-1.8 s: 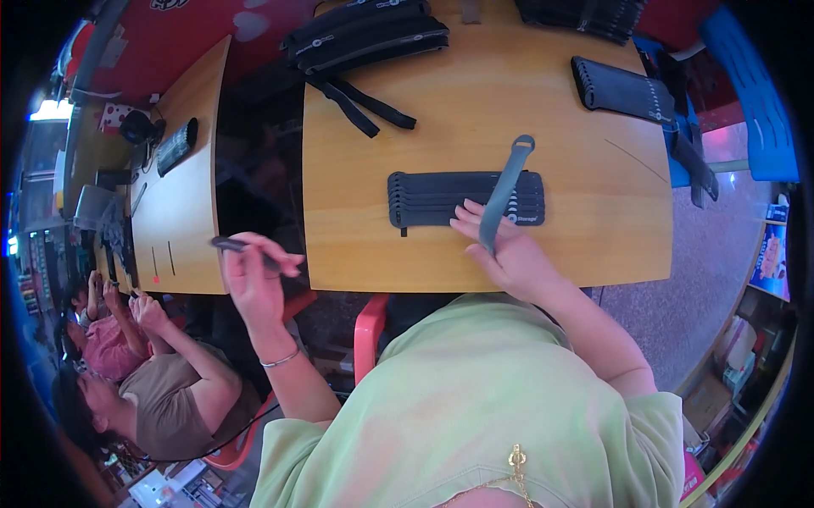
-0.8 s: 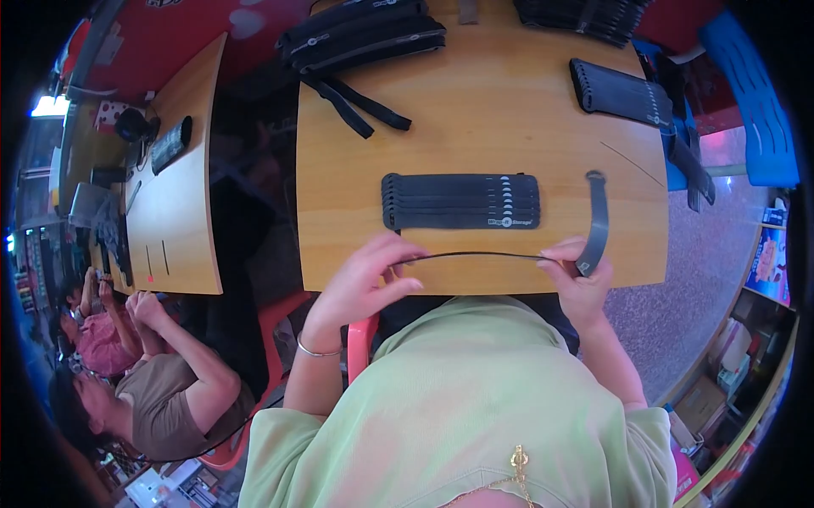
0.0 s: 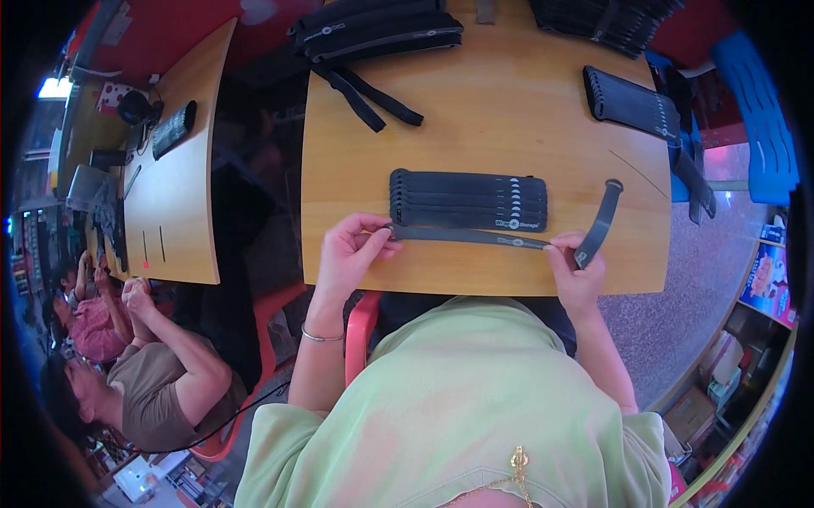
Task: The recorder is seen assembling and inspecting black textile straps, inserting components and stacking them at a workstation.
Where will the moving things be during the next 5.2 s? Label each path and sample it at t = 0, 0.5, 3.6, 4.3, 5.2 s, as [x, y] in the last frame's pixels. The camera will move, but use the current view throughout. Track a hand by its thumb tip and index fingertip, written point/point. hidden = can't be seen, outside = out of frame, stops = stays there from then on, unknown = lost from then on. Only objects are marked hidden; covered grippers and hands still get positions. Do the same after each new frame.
black strap with logo: [602, 222] [600, 212] [582, 199] [595, 214] [476, 200]
left hand: [389, 229]/[393, 219] [395, 218]/[391, 215] [395, 219]/[388, 217] [409, 222]/[404, 209] [486, 273]/[490, 198]
right hand: [549, 244]/[557, 241] [548, 238]/[559, 236] [542, 228]/[557, 233] [568, 248]/[560, 246] [503, 266]/[486, 268]

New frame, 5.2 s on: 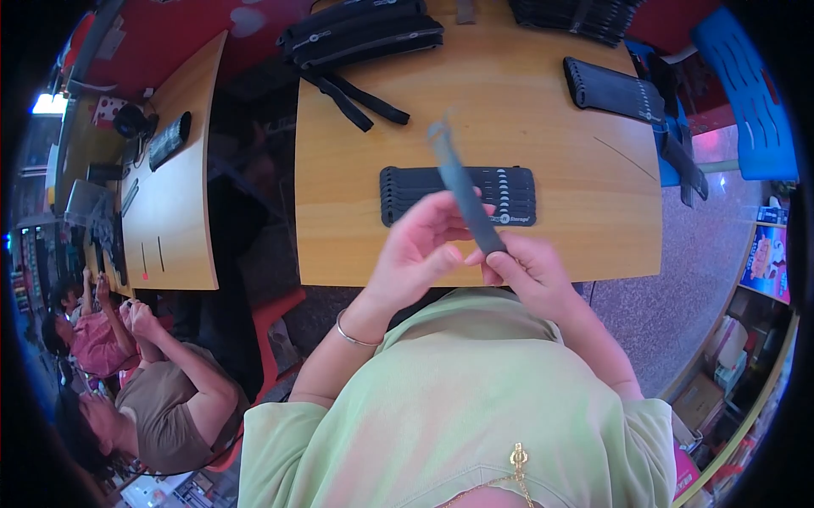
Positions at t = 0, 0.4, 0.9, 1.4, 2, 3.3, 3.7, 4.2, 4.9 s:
black strap with logo: [463, 190] [456, 240] [463, 239] [460, 230] stops
left hand: [475, 257]/[475, 186] [391, 219]/[400, 211] [389, 236]/[392, 229] [388, 224]/[387, 220] stops
right hand: [493, 253]/[477, 257] [514, 258]/[501, 254] [536, 243]/[531, 233] [537, 235]/[543, 227] [535, 231]/[542, 225] [533, 227]/[543, 225] stops

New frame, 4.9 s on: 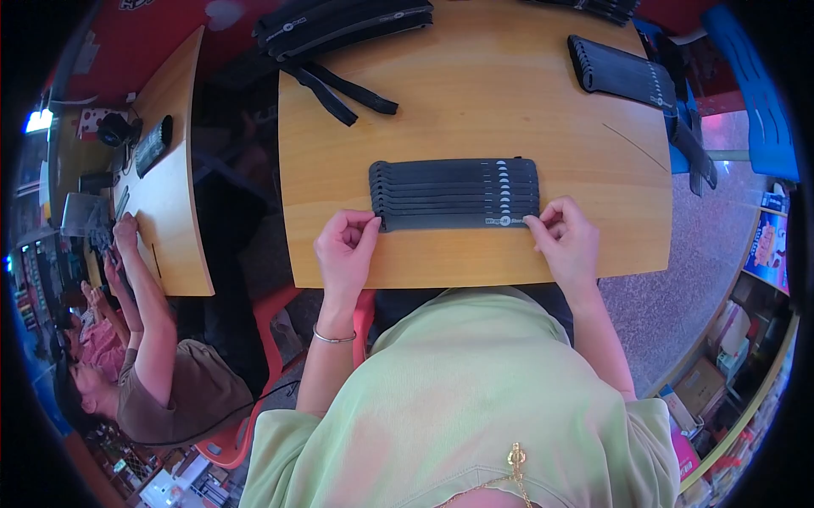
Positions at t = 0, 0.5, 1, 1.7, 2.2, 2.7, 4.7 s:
sheet of overlapping black straps: [454, 193] [454, 193] [454, 193] [454, 193] [454, 193] [454, 193] [429, 261]
left hand: [379, 218]/[375, 216] [378, 218]/[374, 216] [377, 217]/[372, 215] [466, 196]/[466, 148] [452, 203]/[444, 147] [442, 199]/[430, 143] [445, 240]/[424, 168]
right hand: [533, 216]/[548, 217] [533, 215]/[549, 217] [535, 214]/[552, 203] [470, 247]/[484, 181] [487, 232]/[495, 166] [487, 223]/[501, 156] [461, 269]/[448, 261]

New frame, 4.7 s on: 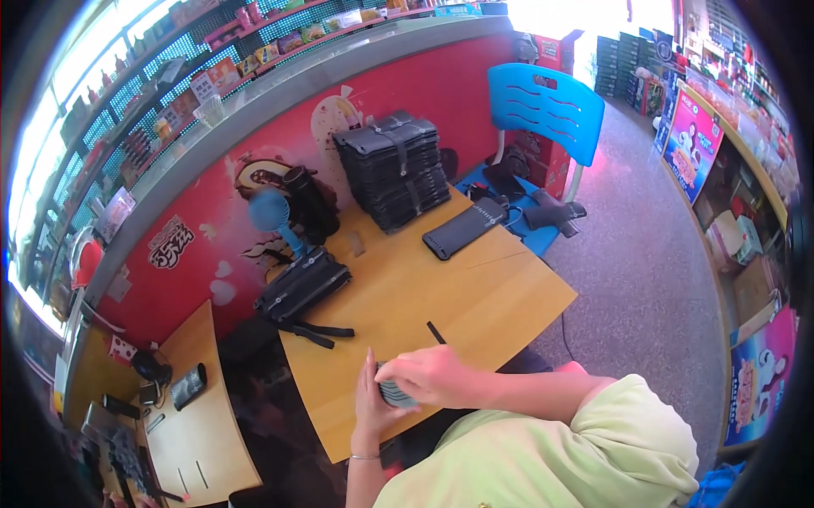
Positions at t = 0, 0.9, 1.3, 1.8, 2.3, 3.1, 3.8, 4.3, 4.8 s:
sheet of overlapping black straps: [396, 387] [473, 265] [459, 222] stops
left hand: [412, 387]/[379, 353] [440, 292]/[437, 291] [432, 233]/[428, 235] [432, 238]/[420, 240] [432, 240]/[420, 242] [466, 241]/[444, 213] [465, 243]/[449, 221] [467, 244]/[452, 220] [469, 245]/[457, 220]
right hand: [401, 371]/[388, 365] [512, 228]/[514, 224] [490, 193]/[496, 196] [492, 201]/[498, 194] [493, 203]/[499, 195] [503, 193]/[500, 202] [493, 215]/[493, 202] [501, 216]/[494, 202] [500, 206]/[496, 201]

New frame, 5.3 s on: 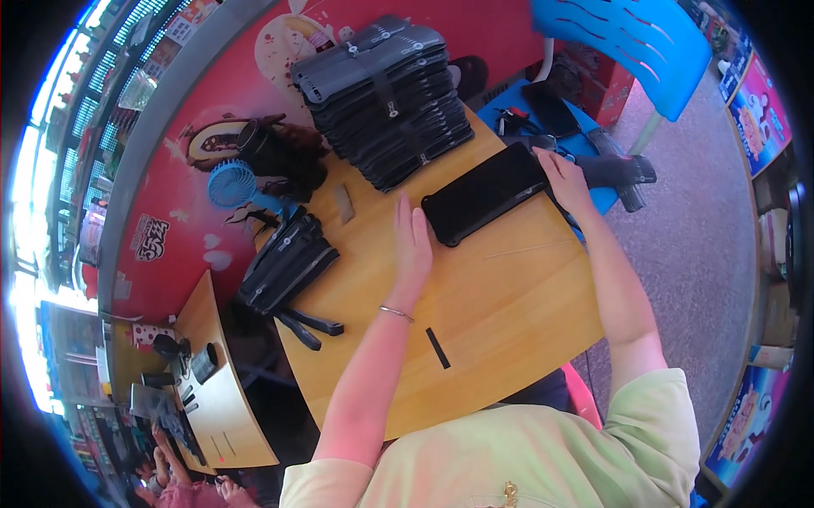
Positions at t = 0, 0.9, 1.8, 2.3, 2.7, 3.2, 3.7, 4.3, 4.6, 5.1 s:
narrow bundle of black straps: [299, 330] [299, 330] [299, 330] [299, 330] [299, 330] [299, 330] [308, 337] [298, 400] [271, 429] [270, 463]
narrow bundle of black straps: [317, 323] [317, 323] [317, 323] [317, 323] [317, 323] [317, 323] [317, 323] [303, 396] [259, 420] [377, 305]
thin wooden stick: [523, 251] [523, 251] [523, 251] [523, 251] [523, 251] [523, 278] [516, 293] [504, 316] stops
left hand: [430, 209]/[411, 186] [440, 233]/[430, 215] [414, 230]/[413, 223] [418, 223]/[415, 220] [429, 241]/[423, 236] [347, 352]/[343, 344] [314, 342]/[311, 332] [306, 398]/[295, 392] [271, 423]/[264, 413] [249, 463]/[260, 444]
right hand: [545, 152]/[541, 148] [534, 165]/[538, 145] [554, 147]/[550, 135] [549, 193]/[543, 182] [543, 258]/[543, 233] [544, 262]/[548, 250] [439, 315]/[425, 286] [305, 306]/[276, 291] [260, 364]/[250, 342] [376, 257]/[368, 268]

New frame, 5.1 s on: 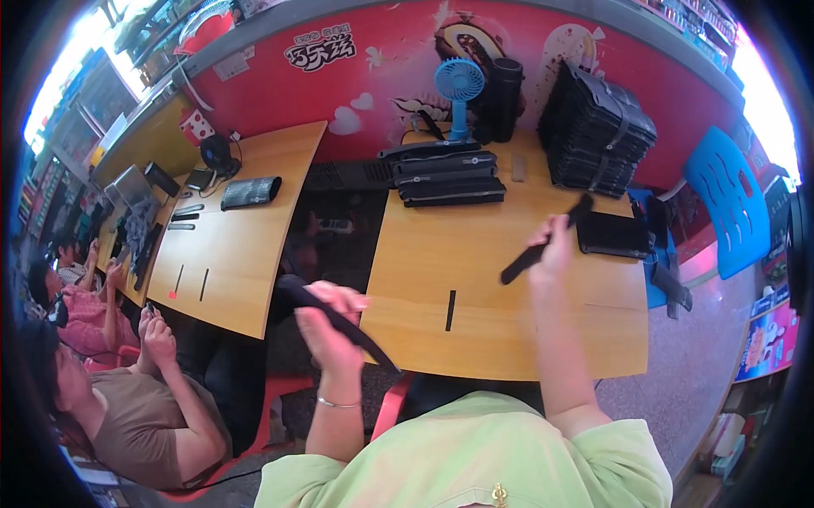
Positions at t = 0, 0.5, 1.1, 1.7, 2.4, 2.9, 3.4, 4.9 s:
narrow bundle of black straps: [338, 323] [343, 318] [372, 318] [430, 310] [448, 317] [471, 322] [427, 292] [433, 295]
narrow bundle of black straps: [544, 241] [437, 210] stops
thin wooden stick: [614, 306] [614, 306] [614, 306] [602, 309] [558, 330] [495, 322] [548, 344] hidden
left hand: [312, 308]/[336, 294] [312, 295]/[337, 276] [351, 297]/[368, 278] [412, 284]/[423, 266] [431, 291]/[455, 272] [459, 297]/[481, 279] [412, 271]/[423, 255] [474, 311]/[470, 291]
right hand: [562, 210]/[549, 214] [458, 234]/[458, 207] [477, 263]/[475, 240] [609, 315]/[612, 308] [557, 329]/[553, 320] [487, 342]/[496, 335] [544, 347]/[550, 341] [520, 338]/[515, 312]

